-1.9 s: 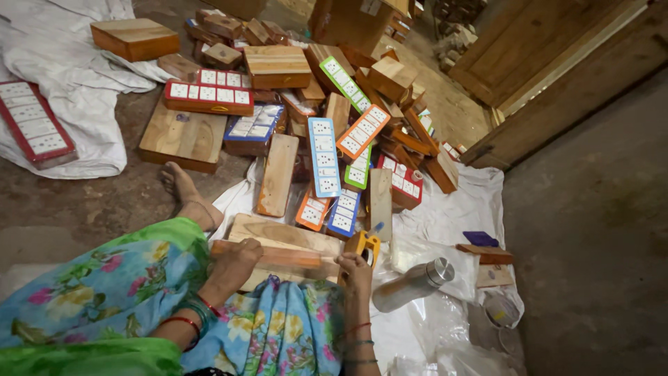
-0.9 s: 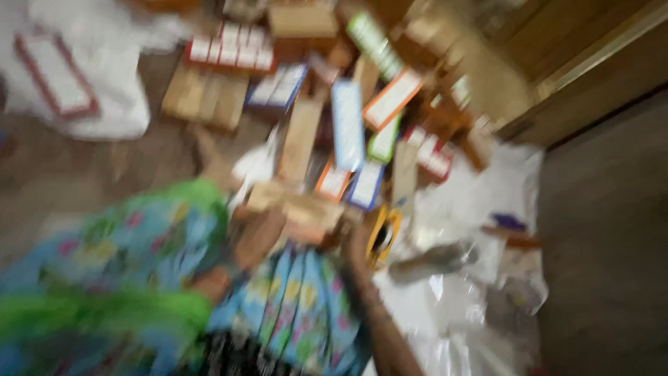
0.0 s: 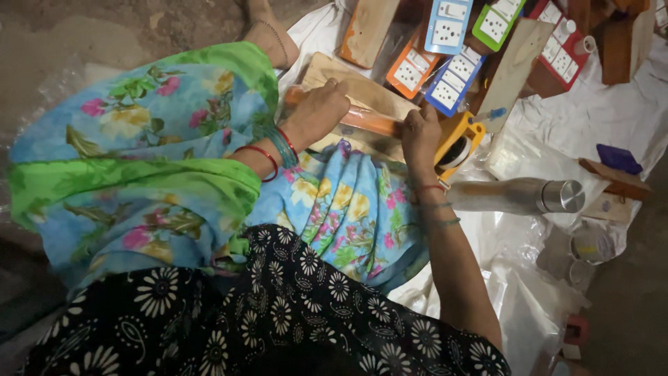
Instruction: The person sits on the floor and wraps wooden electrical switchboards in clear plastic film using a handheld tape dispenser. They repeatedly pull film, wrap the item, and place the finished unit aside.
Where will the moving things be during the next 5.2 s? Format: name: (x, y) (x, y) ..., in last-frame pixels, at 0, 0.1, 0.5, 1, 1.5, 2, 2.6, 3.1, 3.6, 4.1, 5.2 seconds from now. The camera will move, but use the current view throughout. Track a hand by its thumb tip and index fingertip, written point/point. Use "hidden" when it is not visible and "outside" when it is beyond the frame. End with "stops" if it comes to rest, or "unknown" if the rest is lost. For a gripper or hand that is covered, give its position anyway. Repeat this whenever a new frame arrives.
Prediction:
orange wooden switchboard in clear plastic: (350, 120) (351, 120) (353, 115) (349, 107) (330, 99) (332, 100) (337, 102) (347, 116) (339, 106) (349, 103) (345, 108)
left hand: (334, 107)/(332, 107) (334, 108)/(332, 108) (333, 116)/(333, 110) (333, 111)/(341, 93) (322, 109)/(327, 100) (320, 109)/(328, 102) (330, 113)/(334, 103) (343, 125)/(349, 117) (341, 120)/(344, 101) (310, 96)/(315, 91) (328, 102)/(331, 99)
right hand: (404, 122)/(411, 124) (406, 119)/(410, 120) (411, 103)/(412, 105) (444, 108)/(446, 106) (436, 159)/(431, 160) (443, 156)/(437, 157) (428, 200)/(425, 199) (364, 114)/(369, 112) (351, 122)/(361, 132) (350, 103)/(363, 79) (348, 121)/(359, 88)

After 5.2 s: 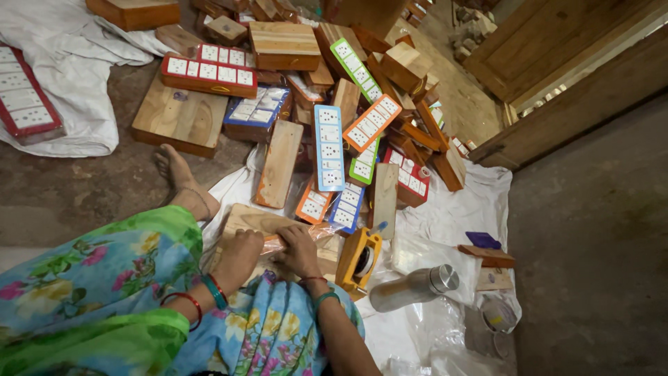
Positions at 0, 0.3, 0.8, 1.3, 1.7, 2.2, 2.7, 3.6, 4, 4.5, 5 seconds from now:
orange wooden switchboard in clear plastic: (269, 249) (270, 247) (270, 240) (278, 238) (277, 238) (279, 238) (278, 238) (280, 238) (277, 235) (277, 235) (274, 240)
left hand: (253, 247)/(256, 244) (249, 245)/(251, 243) (242, 255)/(248, 247) (239, 253)/(244, 239) (243, 253)/(244, 240) (240, 253)/(245, 241) (241, 252)/(244, 241) (240, 253)/(244, 242) (243, 251)/(247, 243) (243, 253)/(251, 234) (248, 253)/(240, 239)
right hand: (274, 258)/(278, 231) (274, 258)/(277, 231) (278, 248)/(277, 223) (304, 237)/(318, 211) (369, 255)/(376, 254) (359, 267)/(356, 272) (369, 294)/(367, 297) (367, 278)/(362, 280) (262, 236)/(264, 238) (257, 249)/(268, 251) (254, 260)/(259, 257)

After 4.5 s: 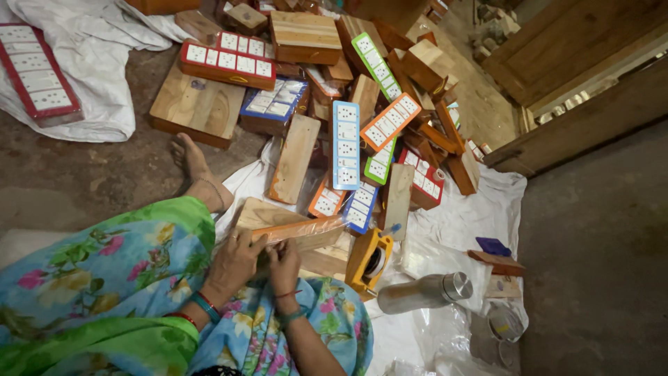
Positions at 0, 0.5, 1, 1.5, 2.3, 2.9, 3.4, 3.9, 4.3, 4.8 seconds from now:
orange wooden switchboard in clear plastic: (290, 236) (286, 241) (283, 253) (295, 257) (274, 257) (275, 255) (274, 252) (276, 251) (287, 236) (286, 246)
left hand: (255, 254)/(265, 235) (260, 253)/(252, 239) (248, 257)/(241, 247) (262, 250)/(265, 243) (301, 267)/(299, 245) (302, 263)/(300, 238) (301, 255)/(314, 244) (294, 265)/(308, 230) (295, 245)/(290, 225) (304, 242)/(294, 210)
right hand: (269, 248)/(280, 251) (265, 259)/(270, 256) (271, 265)/(281, 232) (372, 263)/(376, 248) (388, 306)/(385, 311) (375, 294)/(370, 300) (317, 251)/(328, 252) (308, 266)/(320, 267) (322, 273)/(328, 266) (313, 260)/(311, 231)

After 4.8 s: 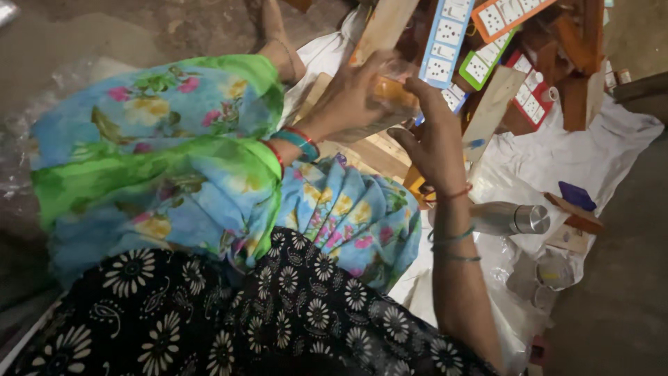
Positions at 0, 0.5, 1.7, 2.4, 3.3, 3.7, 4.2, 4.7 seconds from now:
orange wooden switchboard in clear plastic: (374, 104) (373, 116) (366, 111) (380, 103) (386, 100) (380, 101) (380, 102) (380, 107)
left hand: (392, 107)/(391, 65) (399, 124)/(396, 98) (381, 90)/(383, 89) (362, 130)/(352, 73) (415, 109)/(403, 98) (380, 107)/(379, 73) (379, 108)/(397, 78) (388, 107)/(402, 95)
right hand: (401, 127)/(410, 89) (401, 127)/(412, 96) (398, 98)/(401, 94) (375, 118)/(392, 93) (406, 123)/(444, 92) (405, 118)/(414, 89) (401, 114)/(400, 89) (404, 121)/(410, 96)

